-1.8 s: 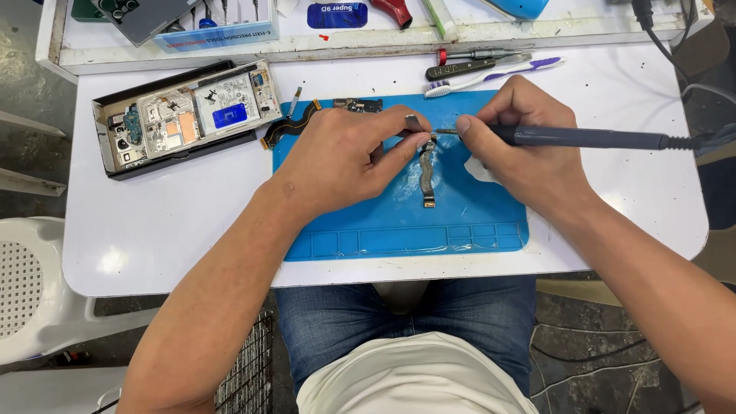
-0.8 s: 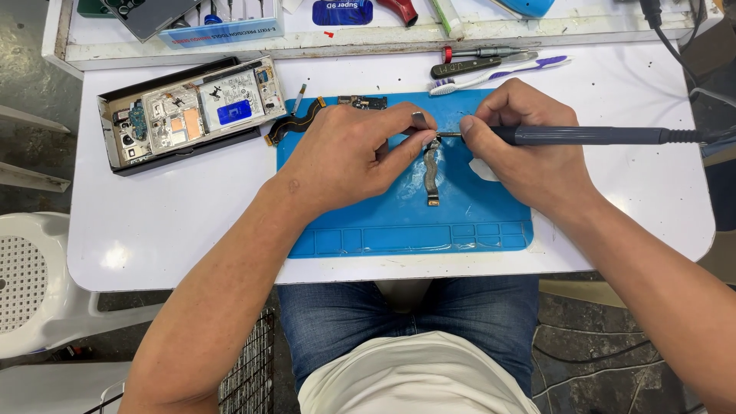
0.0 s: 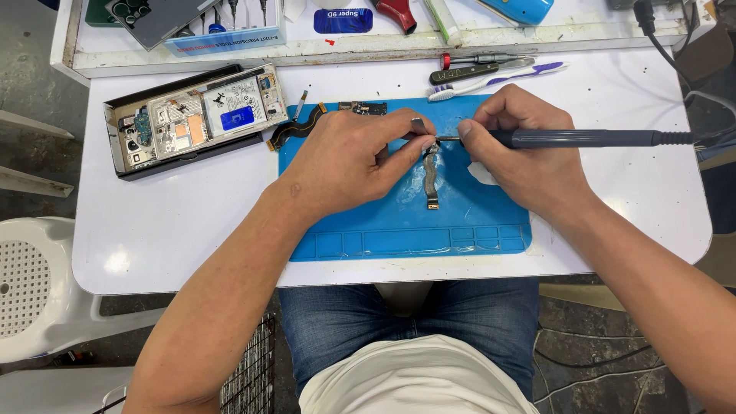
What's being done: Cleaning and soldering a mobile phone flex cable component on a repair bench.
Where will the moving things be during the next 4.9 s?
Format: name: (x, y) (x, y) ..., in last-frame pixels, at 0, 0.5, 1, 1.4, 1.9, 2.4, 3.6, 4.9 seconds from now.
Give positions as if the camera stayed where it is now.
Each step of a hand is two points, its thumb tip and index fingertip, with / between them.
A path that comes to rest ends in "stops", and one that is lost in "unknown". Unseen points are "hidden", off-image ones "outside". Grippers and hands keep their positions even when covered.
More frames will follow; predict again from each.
right hand: (463, 122)/(474, 135) (461, 122)/(474, 135) (465, 123)/(482, 120) (462, 128)/(481, 131) (463, 128)/(485, 143) (461, 127)/(482, 142) (461, 126)/(481, 142) (467, 117)/(487, 137)

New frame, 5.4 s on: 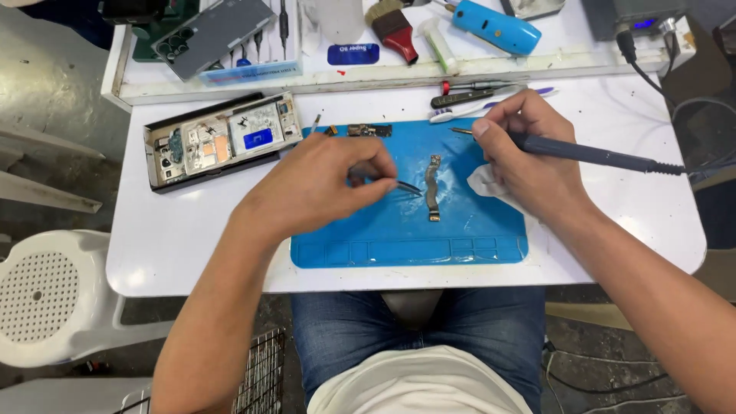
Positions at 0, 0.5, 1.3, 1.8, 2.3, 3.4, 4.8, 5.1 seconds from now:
dark blue soldering iron: (569, 151) (562, 147) (568, 149) (566, 148) (561, 149) (539, 156) stops
metal tweezers: (385, 181) (376, 200) stops
opened smartphone with screen: (240, 135) (256, 122) (295, 100) (350, 93) (336, 95) (449, 110) (384, 97) (386, 98)
left hand: (394, 183)/(392, 182) (277, 145)/(267, 89) (246, 27)/(359, 46) (295, 26)/(403, 37) (274, 26)/(397, 27) (386, 87)/(446, 61) (320, 67)/(403, 26) (321, 63)/(403, 24)
right hand: (478, 118)/(489, 126) (477, 120)/(489, 129) (475, 122)/(484, 132) (472, 122)/(483, 131) (471, 123)/(482, 132) (473, 142)/(476, 114) (486, 114)/(473, 106) (480, 118)/(469, 108)

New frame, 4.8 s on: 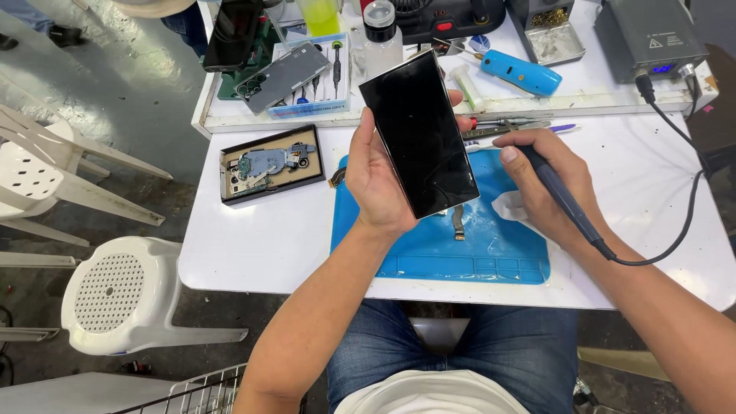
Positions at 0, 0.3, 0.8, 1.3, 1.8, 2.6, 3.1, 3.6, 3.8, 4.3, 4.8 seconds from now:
dark blue soldering iron: (554, 187) (556, 189) (557, 189) (578, 195) (579, 188) (598, 180) (585, 184) (582, 185) (579, 186) stops
metal tweezers: (409, 214) (409, 214) (409, 214) (409, 214) (409, 214) (444, 156) (437, 175) (431, 163) (433, 172) (430, 176) (428, 177)
opened smartphone with screen: (419, 135) (420, 135) (423, 137) (310, 103) (309, 152) stops
left hand: (369, 111)/(437, 81) (370, 108)/(436, 79) (373, 109)/(445, 82) (327, 125)/(322, 65) (360, 183)/(353, 142) (443, 163)/(447, 146) (445, 185)/(441, 180) (442, 173)/(446, 169) (447, 186)/(449, 178) (448, 185)/(446, 181) (447, 187)/(443, 184)
right hand: (507, 150)/(497, 144) (503, 154)/(494, 145) (506, 152)/(495, 147) (516, 148)/(536, 134) (513, 151)/(521, 142) (512, 159)/(519, 156) (498, 166)/(516, 167) (494, 168)/(509, 172) (488, 173)/(506, 178) (487, 174)/(502, 173) (486, 174)/(504, 185)

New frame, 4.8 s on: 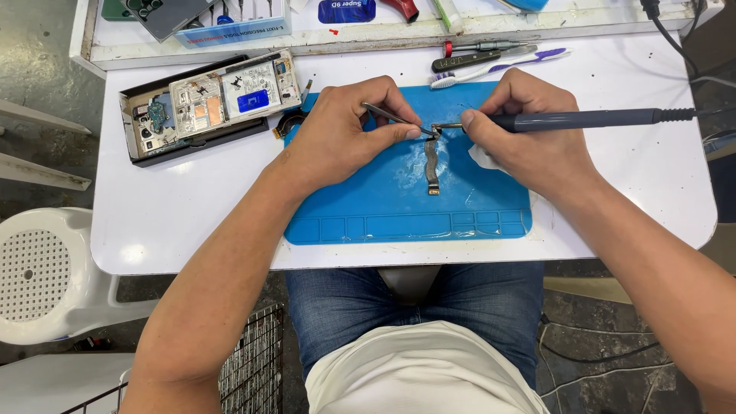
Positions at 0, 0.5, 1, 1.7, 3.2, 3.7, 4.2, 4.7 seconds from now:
dark blue soldering iron: (568, 120) (564, 121) (564, 120) (562, 120) (566, 115) (565, 114) (580, 106) (582, 117)
metal tweezers: (397, 118) (396, 119) (397, 119) (396, 119) (397, 119) (396, 118) (395, 117) (435, 179)
left hand: (419, 129)/(414, 126) (419, 130)/(414, 126) (418, 130)/(415, 125) (418, 130)/(413, 126) (418, 128)/(415, 126) (417, 129)/(415, 126) (416, 124)/(412, 121) (435, 201)/(421, 176)
right hand: (463, 111)/(484, 124) (462, 113)/(482, 126) (462, 112)/(482, 126) (461, 112)/(480, 126) (465, 108)/(484, 125) (466, 108)/(485, 125) (489, 79)/(498, 80) (528, 57)/(502, 52)

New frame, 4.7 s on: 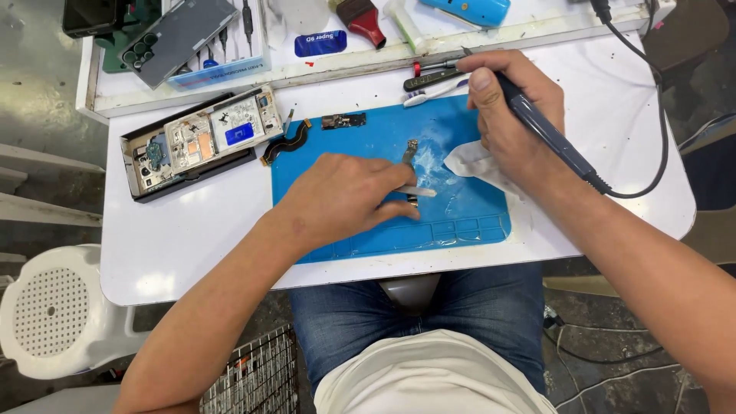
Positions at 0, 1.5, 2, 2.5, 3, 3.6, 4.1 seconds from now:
metal tweezers: (414, 191) (309, 139) stops
short wavy flex cable: (409, 168) (366, 164) stops
left hand: (415, 212)/(401, 190) (333, 149)/(330, 171) (333, 150)/(327, 173) (334, 150)/(325, 173) (335, 151)/(333, 171) (335, 151)/(339, 167) (336, 152)/(334, 172)
right hand: (478, 74)/(459, 69) (462, 84)/(448, 79) (462, 85)/(447, 81) stops

